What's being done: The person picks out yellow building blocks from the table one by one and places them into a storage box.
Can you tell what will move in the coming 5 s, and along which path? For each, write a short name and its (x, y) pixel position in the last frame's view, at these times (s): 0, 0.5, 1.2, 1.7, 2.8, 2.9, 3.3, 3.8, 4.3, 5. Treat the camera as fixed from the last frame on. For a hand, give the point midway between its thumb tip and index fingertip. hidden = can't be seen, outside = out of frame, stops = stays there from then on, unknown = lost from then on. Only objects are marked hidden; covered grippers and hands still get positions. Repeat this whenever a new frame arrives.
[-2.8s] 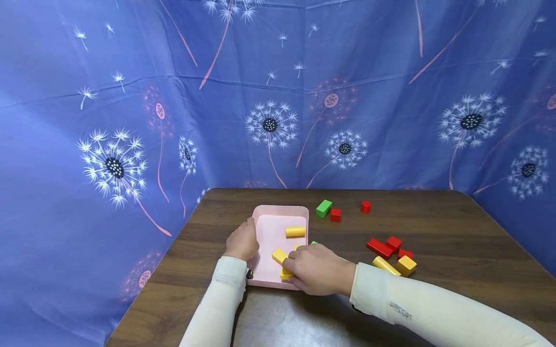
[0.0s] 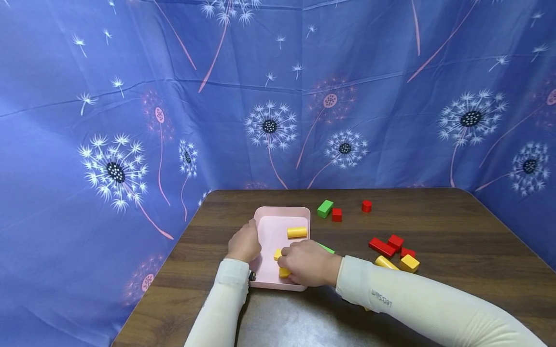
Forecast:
long yellow rectangular block: (278, 254) (278, 254) (279, 253) (289, 252) stops
right hand: (293, 276) (290, 276) (288, 276) (288, 276) (292, 274) (293, 273) (298, 272) (304, 273) (308, 273) (317, 269)

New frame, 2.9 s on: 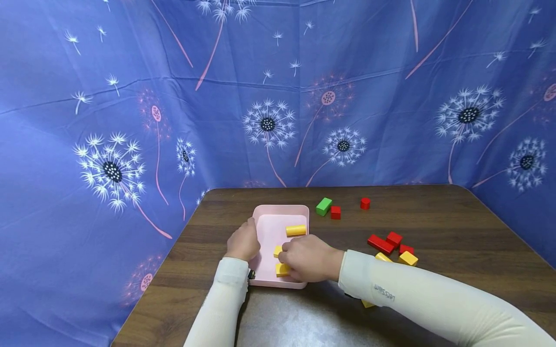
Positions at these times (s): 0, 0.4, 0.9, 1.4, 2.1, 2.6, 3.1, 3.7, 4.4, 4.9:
right hand: (293, 271) (298, 270) (303, 271) (307, 271) (316, 267) (329, 274) (342, 278) (356, 286) (364, 298) (370, 307)

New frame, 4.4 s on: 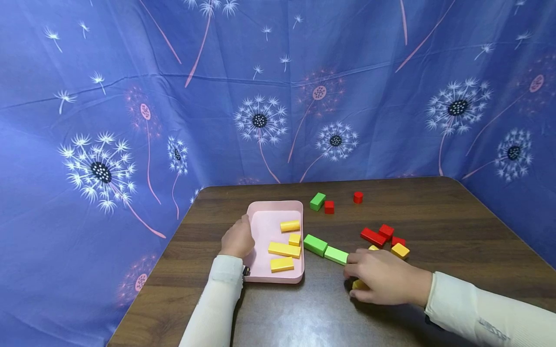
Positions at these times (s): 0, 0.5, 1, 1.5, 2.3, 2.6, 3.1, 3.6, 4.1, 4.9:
yellow cube block: (358, 285) (358, 285) (361, 290) (361, 288) (361, 286) (360, 286) (357, 283) (354, 282) (347, 280) (336, 276)
right hand: (356, 291) (362, 299) (363, 298) (364, 299) (365, 300) (365, 298) (361, 293) (358, 293) (349, 288) (339, 284)

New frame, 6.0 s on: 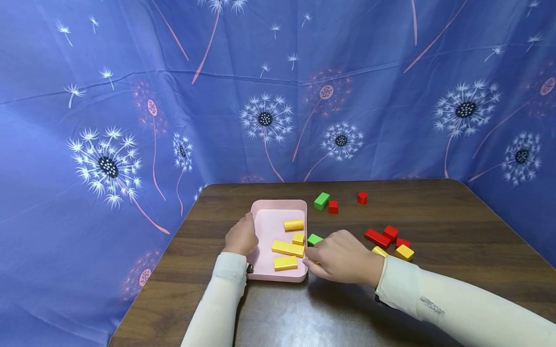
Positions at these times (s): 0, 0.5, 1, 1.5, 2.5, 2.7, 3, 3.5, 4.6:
yellow cube block: hidden (302, 254) (295, 245) (292, 237) (289, 232) (288, 230) (286, 230) (284, 230) (281, 233)
right hand: (318, 266) (305, 260) (299, 252) (294, 245) (290, 239) (289, 237) stops

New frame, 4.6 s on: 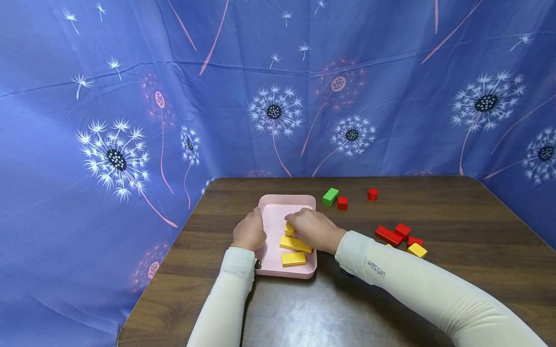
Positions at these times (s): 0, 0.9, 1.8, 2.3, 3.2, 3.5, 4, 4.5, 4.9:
right hand: (295, 233) (297, 237) (297, 238) (298, 237) (297, 244) (297, 243) (297, 241) (299, 240) (306, 239)

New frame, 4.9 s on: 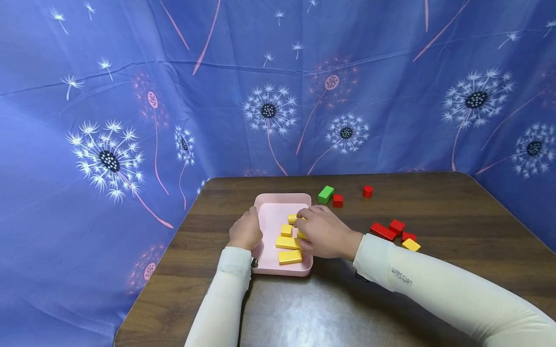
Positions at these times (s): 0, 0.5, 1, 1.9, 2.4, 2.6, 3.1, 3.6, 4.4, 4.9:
right hand: (302, 237) (319, 239) (333, 240) (342, 250) (354, 246) (364, 245) (390, 250) (397, 256) (414, 253) (415, 249)

